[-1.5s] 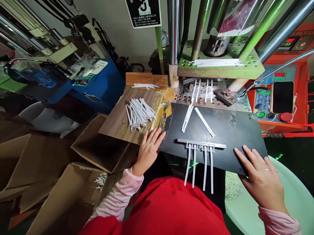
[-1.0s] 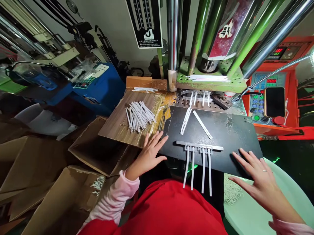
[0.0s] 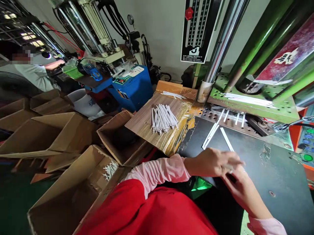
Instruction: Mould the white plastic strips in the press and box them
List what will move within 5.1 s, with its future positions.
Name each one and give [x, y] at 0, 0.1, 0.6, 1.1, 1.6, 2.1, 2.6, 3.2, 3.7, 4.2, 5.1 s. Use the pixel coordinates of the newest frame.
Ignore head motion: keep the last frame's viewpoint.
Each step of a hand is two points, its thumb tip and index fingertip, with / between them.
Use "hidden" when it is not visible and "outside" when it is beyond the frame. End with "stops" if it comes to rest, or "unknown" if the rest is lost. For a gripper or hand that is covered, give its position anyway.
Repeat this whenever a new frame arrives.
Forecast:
bunch of four moulded white strips: [231, 166] [226, 139] [165, 102] hidden hidden hidden hidden hidden hidden hidden hidden
white plastic strip: [210, 137] [210, 137] [210, 137] [213, 135] [219, 138] [219, 148] [217, 154] [212, 149] stops
white plastic strip: [227, 139] [227, 139] [227, 139] [227, 139] [232, 145] [243, 160] [235, 153] [225, 150] stops
white plastic strip: [208, 136] [208, 136] [208, 136] [208, 136] [208, 136] [208, 136] [208, 136] [213, 133] [215, 137] [212, 142] [211, 145]
white plastic strip: hidden hidden hidden hidden [231, 144] [231, 144] [231, 144] [229, 143] [240, 151] [255, 154] [242, 155]
left hand: [236, 165]/[242, 167] [231, 147]/[237, 153] [171, 106]/[168, 113] [208, 143]/[203, 141] [204, 147]/[205, 150] [208, 163]/[207, 165] [208, 162]/[207, 164] [202, 140]/[200, 141] [197, 135]/[199, 136] [200, 154]/[200, 156] [201, 156]/[201, 160]

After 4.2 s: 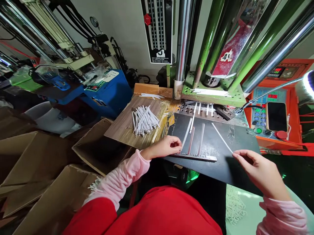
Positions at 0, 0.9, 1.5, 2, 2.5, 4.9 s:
slotted metal bar: hidden hidden [212, 89] [216, 93] [222, 98] [204, 145]
bunch of four moulded white strips: [204, 109] [204, 109] [204, 109] [204, 109] [203, 115] [208, 164]
white plastic strip: [191, 141] [191, 141] [178, 138] [173, 138] [167, 137] [198, 103]
white plastic strip: [202, 139] [201, 139] [188, 137] [185, 138] [182, 138] [204, 103]
white plastic strip: [186, 134] [188, 136] [188, 133] [182, 132] [174, 130] [194, 99]
white plastic strip: [222, 138] [212, 140] [201, 138] [200, 139] [199, 142] [209, 103]
left hand: [180, 148]/[180, 150] [182, 149]/[182, 153] [183, 154]/[181, 149] unknown
right hand: [234, 155]/[234, 156] [205, 155]/[204, 157] [217, 97]/[217, 94] unknown

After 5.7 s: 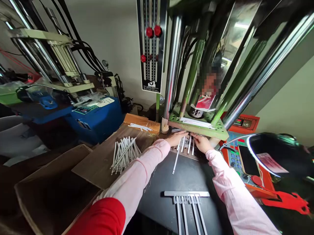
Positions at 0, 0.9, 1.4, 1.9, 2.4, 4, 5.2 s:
slotted metal bar: [186, 194] [186, 194] [186, 194] [186, 194] [183, 199] [178, 210] [178, 210]
bunch of four moulded white strips: [190, 215] [190, 215] [190, 215] [190, 215] [200, 222] hidden hidden
left hand: [179, 138]/[189, 133] [132, 204]/[152, 188] [134, 205]/[153, 187] [149, 214]/[158, 190] [171, 200]/[173, 196] [133, 177]/[134, 171] [154, 183]/[158, 179]
right hand: [196, 139]/[189, 134] outside/[226, 220] outside/[227, 219] outside/[227, 224] [197, 207]/[194, 200] unknown

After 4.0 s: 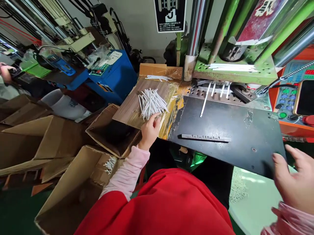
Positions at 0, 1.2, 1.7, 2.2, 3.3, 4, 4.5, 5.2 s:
white plastic strip: [213, 89] [213, 89] [213, 89] [213, 89] [213, 89] [213, 89] [213, 89] [215, 71]
white plastic strip: [222, 90] [222, 90] [222, 90] [222, 90] [222, 90] [222, 90] [222, 90] [227, 71]
white plastic strip: [209, 89] [209, 89] [209, 89] [209, 89] [209, 89] [209, 89] [209, 89] [208, 71]
white plastic strip: [228, 91] [228, 91] [228, 91] [228, 91] [228, 91] [228, 91] [228, 91] [236, 71]
left hand: [159, 118]/[159, 115] [180, 121]/[184, 118] [175, 119]/[179, 116] [229, 78]/[235, 65] [194, 139]/[195, 137] [201, 95]/[202, 91] unknown

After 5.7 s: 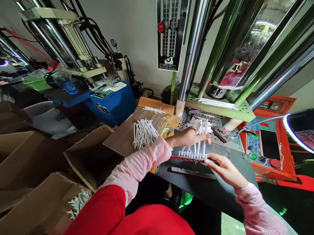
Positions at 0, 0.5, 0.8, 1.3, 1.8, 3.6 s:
slotted metal bar: [192, 157] [179, 155] [171, 157] [182, 161] stops
white plastic runner scrap: [193, 154] [182, 152] [176, 155] [231, 163] hidden hidden
left hand: [210, 139]/[210, 147] [148, 113]/[148, 121] [153, 131]/[149, 124] [176, 172]/[175, 167] [169, 164]/[170, 163] [166, 165]/[171, 156]
right hand: [204, 161]/[200, 162] [193, 160]/[191, 161] [183, 160]/[182, 157] [248, 180]/[244, 177] [284, 220]/[279, 212] [242, 192]/[247, 178]

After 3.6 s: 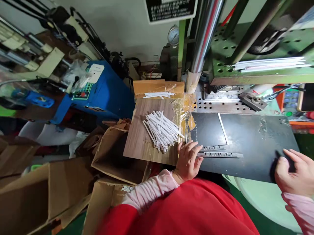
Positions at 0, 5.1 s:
left hand: [202, 159]/[202, 147] [219, 118]/[218, 113]
right hand: [280, 157]/[286, 143] [211, 158]/[209, 151]

